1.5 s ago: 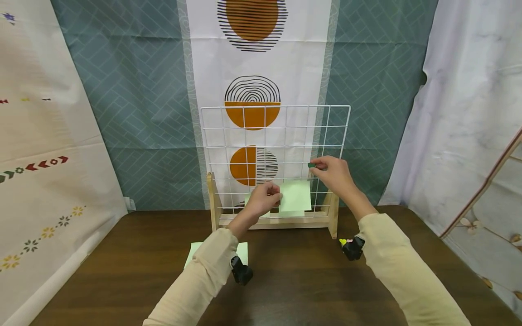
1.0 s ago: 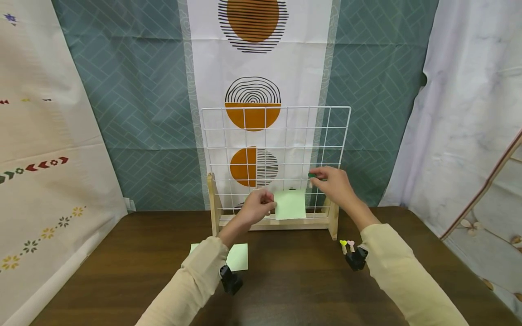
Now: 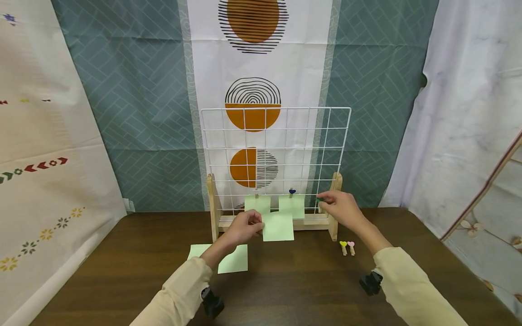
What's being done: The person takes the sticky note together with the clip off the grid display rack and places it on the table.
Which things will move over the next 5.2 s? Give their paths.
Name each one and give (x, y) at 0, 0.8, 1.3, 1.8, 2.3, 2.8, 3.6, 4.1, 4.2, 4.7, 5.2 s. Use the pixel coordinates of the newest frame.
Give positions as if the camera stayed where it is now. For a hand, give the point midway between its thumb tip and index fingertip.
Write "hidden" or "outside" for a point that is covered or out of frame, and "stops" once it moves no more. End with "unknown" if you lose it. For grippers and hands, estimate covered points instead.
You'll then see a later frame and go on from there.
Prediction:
light green sticky note: (278, 226) (271, 244) (267, 250) (264, 252) (264, 254) stops
green heart clip: (321, 204) (336, 217) (344, 229) (355, 234) (360, 244) stops
left hand: (261, 226) (254, 242) (252, 249) (248, 250) (249, 253) (250, 254) (248, 252) (237, 248) (235, 247) (232, 234) (237, 218)
right hand: (317, 200) (333, 214) (341, 226) (353, 232) (359, 242) (358, 243) (358, 240) (358, 234) (356, 232) (337, 217) (303, 208)

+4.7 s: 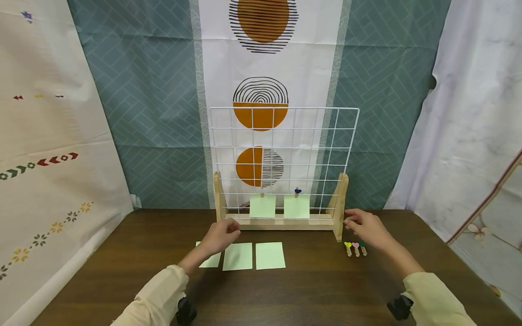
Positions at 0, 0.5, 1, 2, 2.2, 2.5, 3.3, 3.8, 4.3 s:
left hand: (237, 232) (243, 216) (248, 208) (249, 203) stops
right hand: (343, 218) (309, 208) (286, 202) (266, 191) (263, 189) (261, 188) (257, 188) stops

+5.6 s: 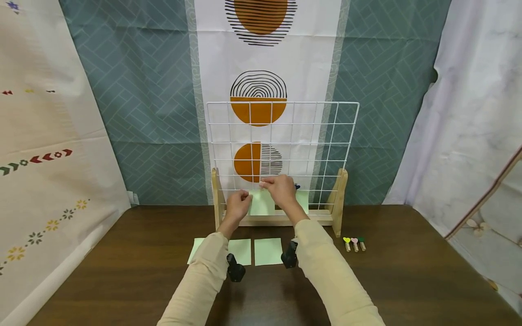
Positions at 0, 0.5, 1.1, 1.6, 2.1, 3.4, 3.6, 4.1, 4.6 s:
light green sticky note: (262, 203) (261, 203) (259, 205) (267, 217) (279, 227) (300, 242) (299, 246) stops
white heart clip: (262, 186) (265, 184) (274, 191) (288, 199) (307, 205) (355, 224) (363, 229) (370, 237) (370, 241)
left hand: (248, 196) (248, 196) (245, 199) (254, 209) (265, 219) (284, 237) (283, 240) stops
right hand: (258, 181) (261, 180) (271, 188) (286, 195) (304, 201) (351, 221) (360, 225) (367, 234) (368, 239)

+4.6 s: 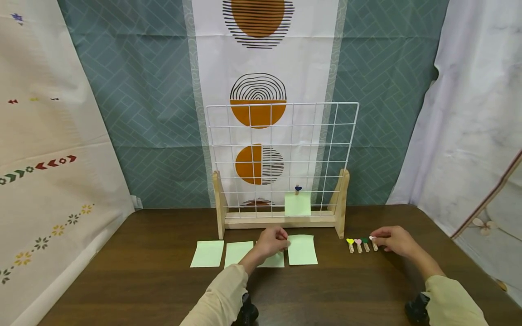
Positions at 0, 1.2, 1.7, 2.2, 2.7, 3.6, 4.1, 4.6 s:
left hand: (286, 243) (285, 242) (279, 238) (267, 227) (269, 213) (284, 203) stops
right hand: (371, 240) (372, 236) (372, 235) (368, 227) (354, 214) (313, 196) (300, 188) (297, 186)

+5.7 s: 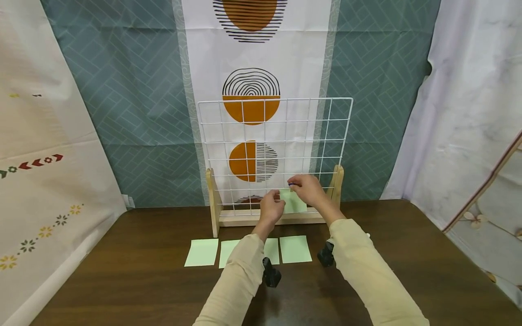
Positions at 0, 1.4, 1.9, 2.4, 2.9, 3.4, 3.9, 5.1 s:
light green sticky note: (294, 201) (293, 201) (291, 201) (291, 200) (290, 200) (289, 199) (287, 202) (282, 211)
left hand: (279, 196) (280, 195) (280, 195) (280, 194) (279, 192) (277, 189) (274, 192) (266, 204)

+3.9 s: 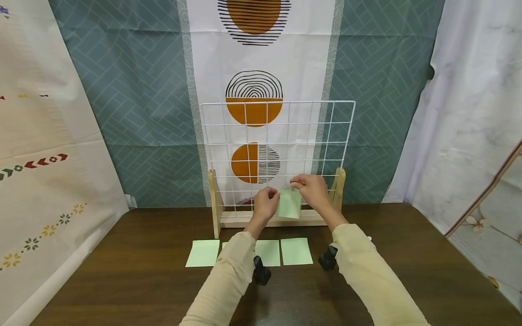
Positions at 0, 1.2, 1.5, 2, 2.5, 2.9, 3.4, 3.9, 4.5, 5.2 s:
light green sticky note: (289, 204) (283, 213) (287, 218) (295, 231) (302, 237) (310, 241) (322, 245) (328, 252) (328, 252) (329, 246)
blue heart clip: (293, 186) (297, 191) (301, 193) (309, 198) (323, 207) (334, 215) (346, 226) (360, 228) (375, 236) (375, 241)
left hand: (276, 194) (267, 206) (270, 212) (278, 223) (284, 231) (293, 235) (305, 238) (312, 244) (312, 242) (315, 235)
right hand: (289, 182) (294, 190) (297, 192) (306, 195) (320, 204) (331, 213) (343, 223) (358, 225) (373, 233) (373, 239)

